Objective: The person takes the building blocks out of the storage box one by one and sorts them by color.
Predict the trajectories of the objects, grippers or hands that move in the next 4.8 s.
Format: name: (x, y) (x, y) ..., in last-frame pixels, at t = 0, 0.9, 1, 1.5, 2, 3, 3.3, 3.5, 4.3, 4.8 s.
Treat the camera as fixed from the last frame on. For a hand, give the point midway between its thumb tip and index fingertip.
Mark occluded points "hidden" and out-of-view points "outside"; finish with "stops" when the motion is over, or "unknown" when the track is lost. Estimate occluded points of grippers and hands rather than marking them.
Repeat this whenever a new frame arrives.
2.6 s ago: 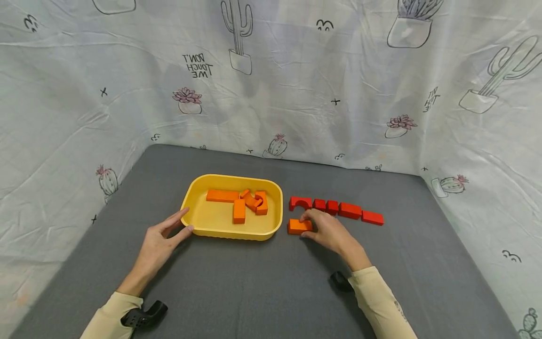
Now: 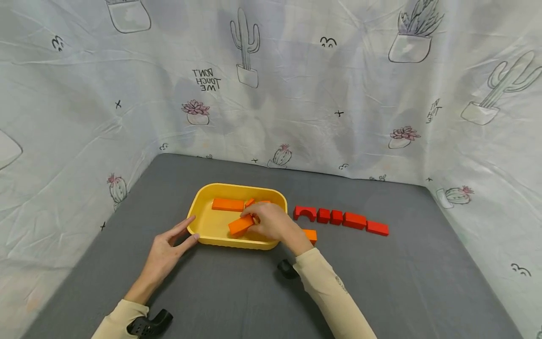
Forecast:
orange rectangular block: (240, 225) (321, 225) (329, 226) (330, 235) stops
orange arch block: (267, 212) (267, 212) (267, 212) (267, 212) (267, 212) (267, 212) (266, 214) (266, 215) (264, 220) (281, 217)
right hand: (241, 225) (323, 229) (330, 230) (332, 239) (332, 236) (274, 208) (260, 209) (260, 211) (267, 218) (285, 218)

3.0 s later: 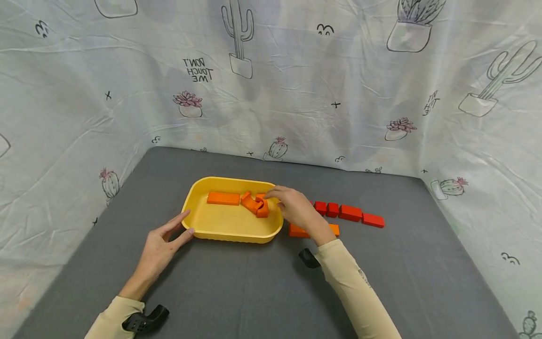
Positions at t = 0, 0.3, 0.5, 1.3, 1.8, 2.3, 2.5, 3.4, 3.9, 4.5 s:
orange arch block: (263, 206) (262, 208) (261, 209) (260, 215) (277, 212) (313, 213) (325, 215) (355, 229) (353, 234) (354, 235)
right hand: (270, 203) (255, 204) (255, 206) (263, 212) (281, 213) (318, 215) (330, 219) (361, 234) (358, 239) (356, 220)

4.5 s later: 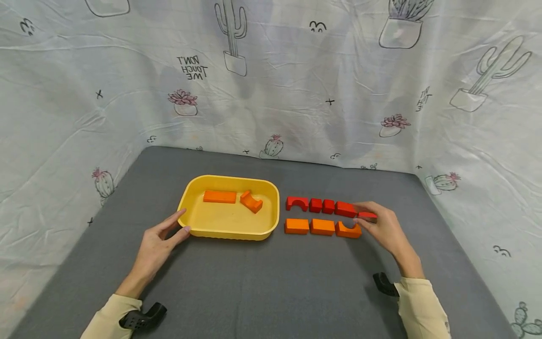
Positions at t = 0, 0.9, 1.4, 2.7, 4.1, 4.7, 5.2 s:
orange arch block: (251, 202) (251, 202) (250, 202) (286, 195) (374, 233) stops
right hand: (352, 216) (257, 202) (250, 207) (288, 194) (378, 233) (378, 229) (338, 207)

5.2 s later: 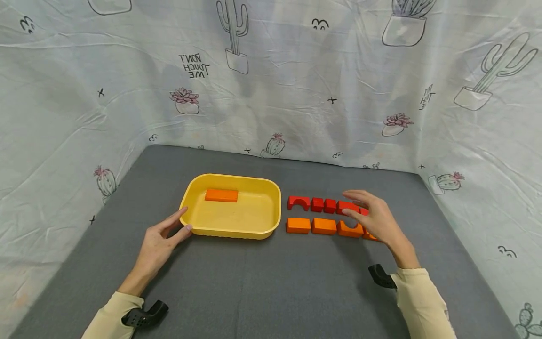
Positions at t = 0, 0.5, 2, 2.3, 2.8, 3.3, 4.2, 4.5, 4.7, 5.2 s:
long flat orange block: (221, 195) (221, 195) (230, 196) (242, 198) (268, 193) (324, 199) (409, 226) (413, 232) (407, 239) (404, 238)
right hand: (340, 206) (251, 194) (235, 197) (243, 196) (276, 192) (334, 199) (422, 229) (424, 237) (418, 243) unknown

